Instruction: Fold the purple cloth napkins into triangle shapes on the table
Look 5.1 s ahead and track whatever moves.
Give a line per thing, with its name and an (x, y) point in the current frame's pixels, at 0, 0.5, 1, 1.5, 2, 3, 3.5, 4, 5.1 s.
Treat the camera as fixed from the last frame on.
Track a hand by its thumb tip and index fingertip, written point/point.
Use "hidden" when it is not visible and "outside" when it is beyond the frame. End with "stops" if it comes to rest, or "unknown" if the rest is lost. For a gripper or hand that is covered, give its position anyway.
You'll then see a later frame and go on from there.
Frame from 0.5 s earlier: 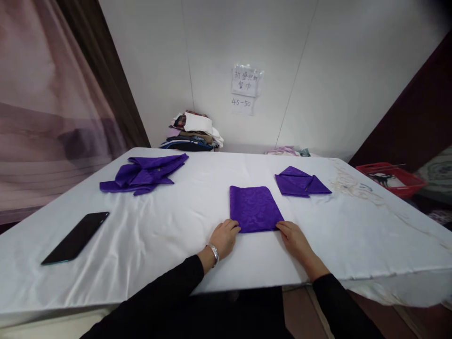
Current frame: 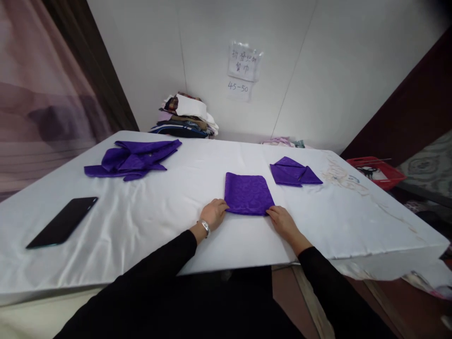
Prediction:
purple cloth napkin: (249, 194) (234, 204) stops
left hand: (223, 211)/(230, 210) (196, 205)/(206, 201) (222, 211)/(222, 195) stops
right hand: (272, 216)/(264, 212) (244, 240)/(235, 234) (210, 206)/(209, 193) (217, 186)/(220, 178) (212, 183)/(216, 175) (212, 190)/(215, 180) (232, 192)/(237, 182) (254, 191)/(258, 184) (223, 186)/(225, 177)

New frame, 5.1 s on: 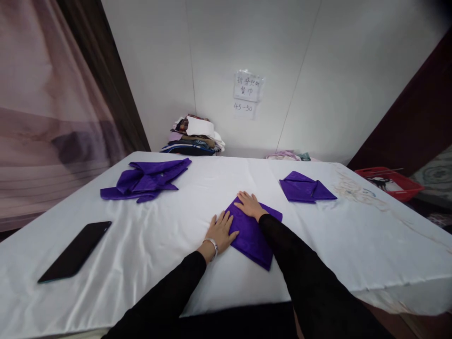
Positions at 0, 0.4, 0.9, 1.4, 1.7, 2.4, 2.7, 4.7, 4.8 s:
left hand: (238, 232)/(233, 217) (238, 231)/(234, 216) (252, 255)/(254, 244) (261, 256)/(263, 257) (260, 259)/(262, 261) (244, 247)/(247, 247) (217, 224)/(220, 225) (274, 270)/(275, 248) (274, 271)/(274, 247)
right hand: (235, 204)/(237, 195) (263, 207)/(262, 202) (279, 263)/(271, 252) (273, 265)/(265, 257) (272, 267)/(265, 264) (271, 276)/(263, 271) (272, 276)/(263, 273) (233, 195)/(235, 188) (239, 190)/(242, 184)

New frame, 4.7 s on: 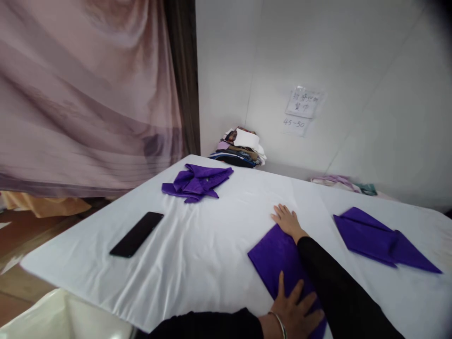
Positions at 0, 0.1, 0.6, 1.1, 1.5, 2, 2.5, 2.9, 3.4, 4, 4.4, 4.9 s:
purple cloth napkin: (284, 266) (284, 266) (284, 266) (284, 266) (292, 261) (281, 255) (276, 279) (267, 268) (262, 264) stops
left hand: outside/(328, 312) outside/(327, 311) outside/(328, 309) outside/(317, 323) (300, 315)/(307, 323) (264, 278)/(277, 284) (229, 296)/(251, 290) (237, 300)/(248, 289) (236, 288)/(239, 269) (234, 293)/(241, 274) (234, 286)/(237, 273) (232, 287)/(235, 271)
right hand: (273, 216)/(275, 207) (281, 212)/(284, 206) (301, 262)/(298, 245) (348, 282)/(342, 266) (350, 299)/(343, 276) (324, 302)/(306, 276) outside/(289, 326) (283, 265)/(277, 258) (268, 249)/(263, 233) (264, 240)/(261, 226) stops

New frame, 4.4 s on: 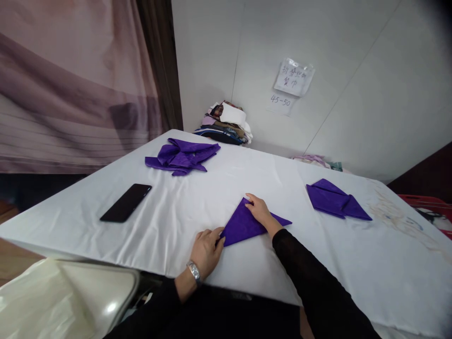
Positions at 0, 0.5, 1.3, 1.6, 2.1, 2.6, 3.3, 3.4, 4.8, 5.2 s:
purple cloth napkin: (246, 223) (245, 223) (245, 222) (244, 220) (250, 217) (254, 217) stops
left hand: (223, 238)/(225, 229) (221, 239)/(223, 229) (217, 241)/(219, 231) (217, 239)/(217, 232) (253, 221)/(251, 208) stops
right hand: (247, 204)/(244, 194) (246, 204)/(243, 194) (247, 202)/(244, 194) (247, 201)/(244, 193) (249, 199)/(245, 193) (250, 206)/(247, 198) (277, 201)/(276, 195) (283, 197)/(281, 193) (250, 203)/(253, 197) (259, 206)/(259, 207)

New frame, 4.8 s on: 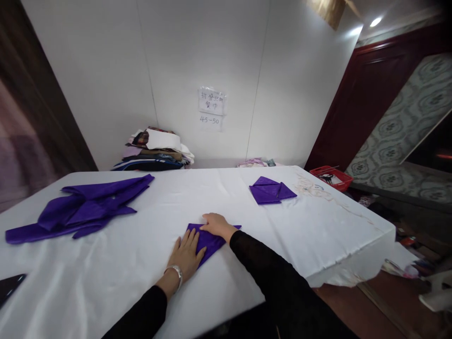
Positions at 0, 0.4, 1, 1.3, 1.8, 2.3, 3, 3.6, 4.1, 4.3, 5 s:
purple cloth napkin: (204, 244) (208, 243) (214, 236) stops
left hand: (203, 248)/(198, 233) (209, 246)/(207, 230) (212, 244)/(211, 229) (201, 240)/(199, 227) (165, 234)/(157, 228) (193, 232)/(188, 223) (212, 241)/(205, 228) (211, 241)/(205, 227) (211, 241)/(205, 228) (213, 240)/(207, 226) (214, 241)/(217, 226)
right hand: (200, 229)/(202, 220) (209, 227)/(211, 228) (207, 233)/(208, 221) (206, 236)/(209, 221) (205, 236)/(208, 222) (204, 235)/(208, 221) (217, 227)/(219, 216) (219, 223)/(220, 221) (218, 220)/(218, 222) (218, 220)/(218, 221) (203, 238)/(202, 223)

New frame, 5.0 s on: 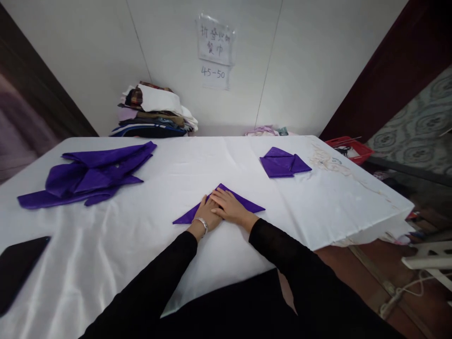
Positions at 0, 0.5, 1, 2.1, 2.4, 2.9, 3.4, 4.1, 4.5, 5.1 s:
left hand: (223, 212)/(226, 197) (228, 209)/(224, 195) (224, 212)/(226, 197) (215, 209)/(210, 195) (205, 210)/(199, 198) (222, 206)/(219, 191) stops
right hand: (212, 210)/(211, 195) (249, 201)/(249, 190) (209, 210)/(209, 194) (216, 209)/(217, 193) unknown

